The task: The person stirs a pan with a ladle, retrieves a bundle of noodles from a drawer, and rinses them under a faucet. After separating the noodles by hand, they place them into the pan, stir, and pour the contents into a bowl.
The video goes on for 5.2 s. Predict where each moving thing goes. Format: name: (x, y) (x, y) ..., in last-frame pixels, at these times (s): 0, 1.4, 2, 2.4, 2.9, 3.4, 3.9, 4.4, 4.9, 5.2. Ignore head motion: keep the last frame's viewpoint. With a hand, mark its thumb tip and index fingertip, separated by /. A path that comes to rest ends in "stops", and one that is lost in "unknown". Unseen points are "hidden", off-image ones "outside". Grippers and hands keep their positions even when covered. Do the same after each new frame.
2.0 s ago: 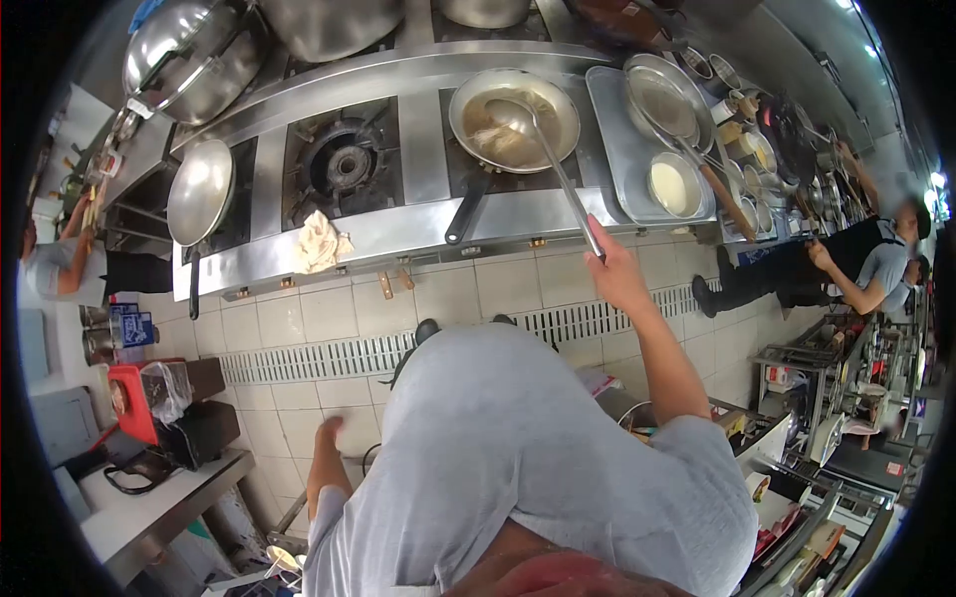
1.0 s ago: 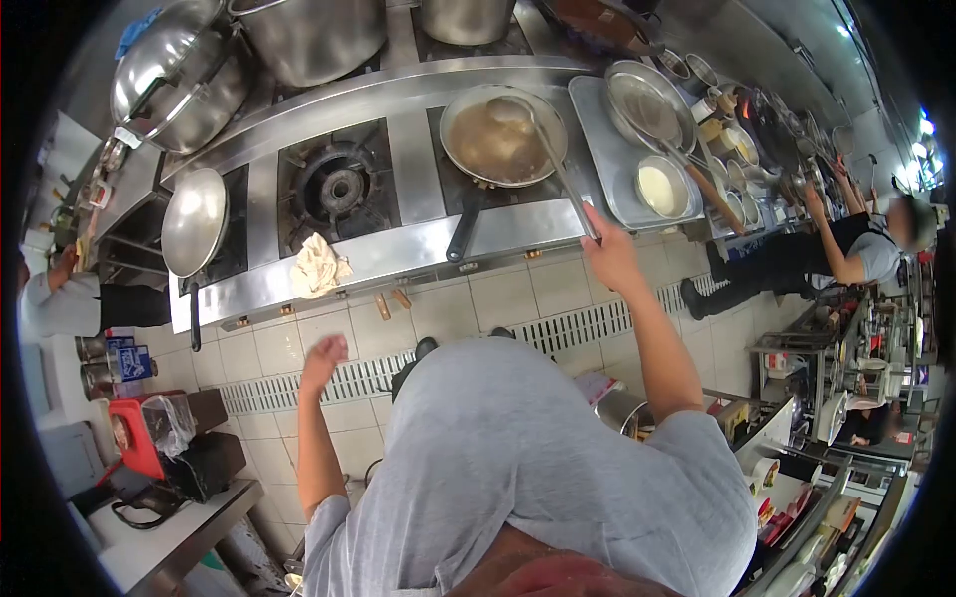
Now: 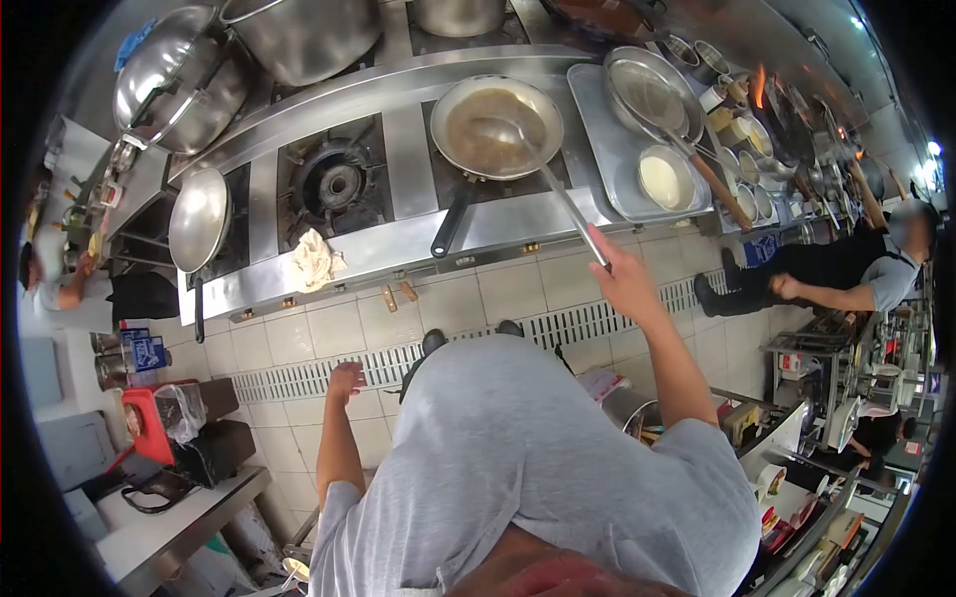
long metal ladle with wooden handle: (550, 179) (518, 179) (547, 179) (563, 148) (545, 174) (561, 159) (546, 177) (561, 157) (528, 168) (526, 173)
left hand: (359, 365)/(362, 367) (362, 367)/(363, 372) (361, 368)/(362, 369) (360, 370)/(362, 371) (359, 375)/(360, 378) (360, 372)/(362, 374) (359, 371)/(359, 374) (359, 360)/(360, 360) (352, 322)/(342, 307) (345, 292)/(328, 257)
right hand: (596, 266)/(595, 222) (543, 272)/(551, 232) (569, 244)/(570, 218) (581, 223)/(592, 184) (579, 218)/(565, 202) (581, 219)/(582, 187) (580, 204)/(567, 195) (583, 224)/(586, 193) (562, 249)/(562, 210) (555, 261)/(568, 219)

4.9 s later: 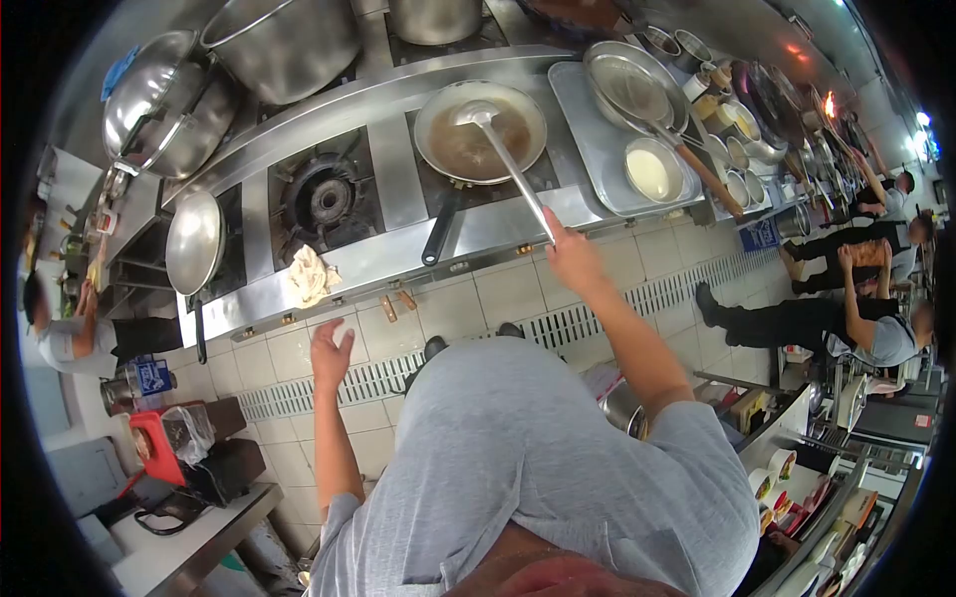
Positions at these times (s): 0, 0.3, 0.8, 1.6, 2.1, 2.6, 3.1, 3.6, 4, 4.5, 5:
long metal ladle with wooden handle: (514, 170) (514, 176) (537, 218) stops
left hand: (350, 334)/(339, 320) (342, 306)/(323, 271) (335, 309)/(337, 282) (504, 574)/(516, 572) outside outside outside outside outside outside outside
right hand: (552, 249)/(550, 210) (547, 261)/(557, 219) (604, 393)/(604, 378) outside outside outside outside outside outside outside outside

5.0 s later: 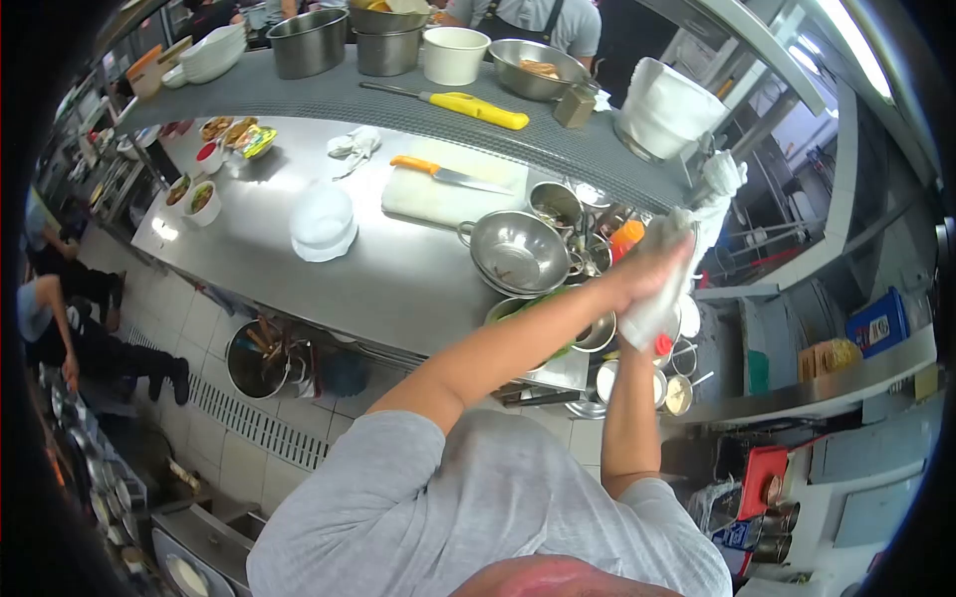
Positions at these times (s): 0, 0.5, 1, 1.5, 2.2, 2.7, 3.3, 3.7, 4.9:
long white knotted towel: (683, 261) (653, 244) (660, 259) (673, 265) (687, 266) (687, 266) hidden hidden hidden
left hand: (686, 237)/(691, 262) (643, 227)/(663, 269) (639, 248)/(662, 270) (564, 342)/(581, 349) (295, 365)/(305, 359) (282, 388)/(278, 383) (337, 495)/(336, 503) (487, 547)/(499, 541) outside
right hand: (668, 264)/(672, 240) (625, 280)/(610, 268) (570, 316)/(624, 281) (600, 323)/(613, 319) (412, 387)/(419, 373) (336, 327)/(345, 328) (303, 399)/(307, 398) (305, 489)/(292, 482) outside

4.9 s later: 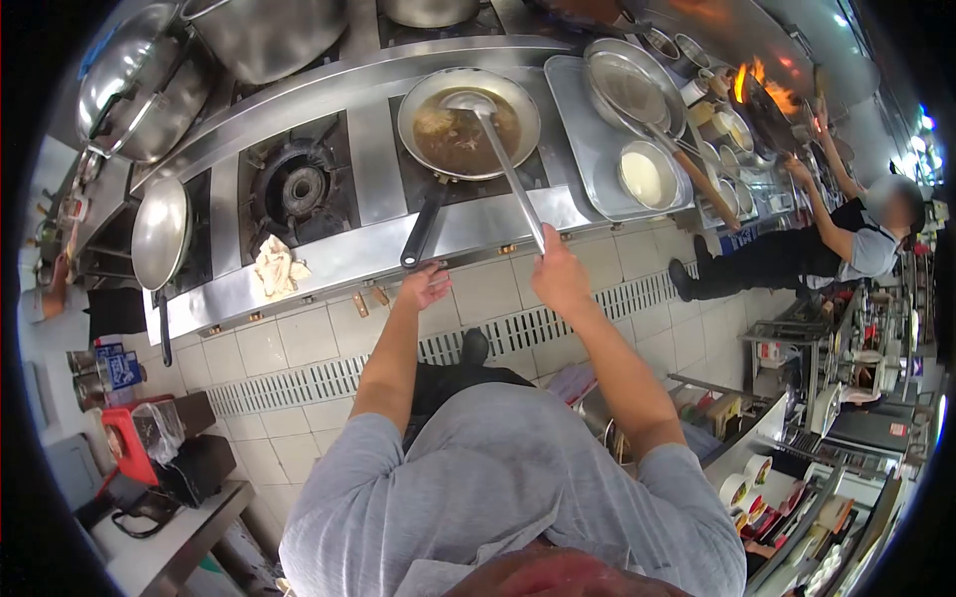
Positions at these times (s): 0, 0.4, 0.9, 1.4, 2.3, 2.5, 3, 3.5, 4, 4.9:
long metal ladle with wooden handle: (508, 169) (534, 153) (512, 173) (527, 162) (523, 162) (534, 153) (523, 185) (529, 167) (529, 177) (512, 180)
left hand: (437, 262)/(439, 261) (434, 261)/(441, 263) (334, 369)/(334, 383) (318, 388)/(322, 394) (318, 397)/(324, 404) stops
right hand: (538, 263)/(549, 230) (556, 245)/(563, 226) (537, 227)/(530, 225) (545, 242)/(543, 240) (556, 225)/(543, 222) (558, 228)/(552, 221) (540, 231)/(535, 231) (551, 234)/(545, 228) (556, 277)/(560, 262) (539, 280)/(553, 249)

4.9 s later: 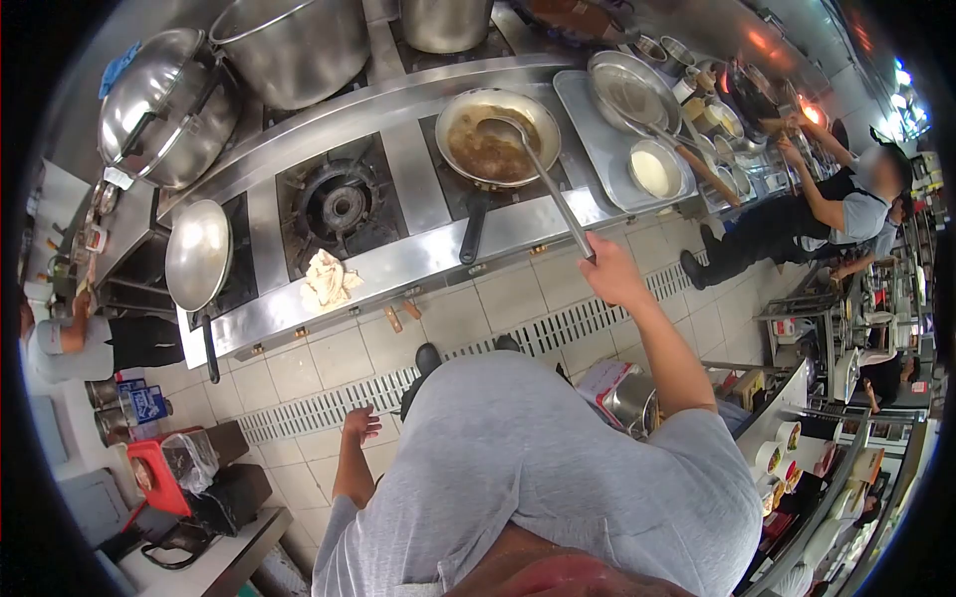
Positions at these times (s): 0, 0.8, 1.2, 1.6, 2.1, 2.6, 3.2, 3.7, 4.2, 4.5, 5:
long metal ladle with wooden handle: (548, 182) (552, 185) (567, 178) (567, 176) (552, 177) (543, 174) (559, 159) (547, 184) (547, 171) (548, 164) (534, 173)
left hand: (372, 404)/(373, 410) (370, 405)/(373, 411) (370, 402)/(373, 407) (371, 404)/(374, 410) (370, 404)/(373, 411) (368, 402)/(370, 408) (364, 399)/(367, 405) (359, 393)/(362, 400) (348, 390)/(350, 398) (342, 390)/(345, 398) (339, 386)/(342, 394)
right hand: (584, 261)/(590, 236) (584, 231)/(577, 231) (596, 232)/(594, 231) (596, 245)/(598, 244) (585, 247)/(586, 240) (568, 212)/(561, 210) (585, 221)/(579, 215) (565, 222)/(561, 222) (566, 219)/(561, 218) (559, 235)/(563, 235) (542, 254)/(548, 244)

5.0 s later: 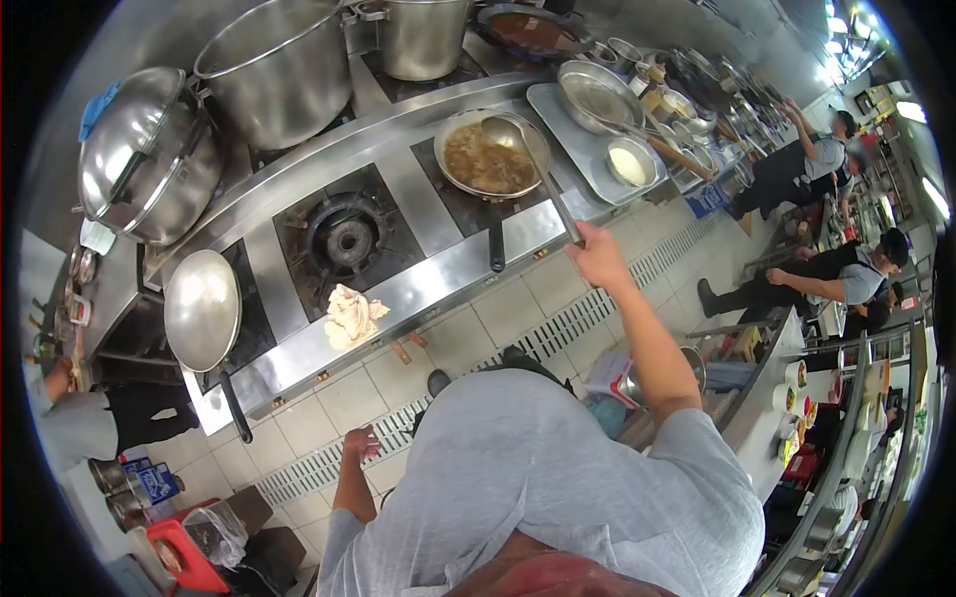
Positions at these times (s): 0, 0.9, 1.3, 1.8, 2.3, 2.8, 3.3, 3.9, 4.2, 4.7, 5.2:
long metal ladle with wooden handle: (544, 179) (530, 217) stops
left hand: (371, 424)/(374, 431) (399, 392)/(391, 393) (471, 400)/(461, 398) (633, 438)/(629, 431) (717, 528)/(711, 524) (623, 448)/(621, 429) (497, 434)/(494, 439) (515, 418)/(507, 421) (505, 427)/(495, 431) stops
right hand: (569, 247)/(572, 238) (584, 312)/(603, 292) (593, 466)/(584, 463) (686, 461)/(689, 456) (697, 468)/(704, 465) (696, 467)/(703, 465) (692, 465)/(700, 462) (693, 467)/(698, 466) (709, 472)/(715, 472) (710, 488)/(719, 490) (701, 489)/(714, 487)

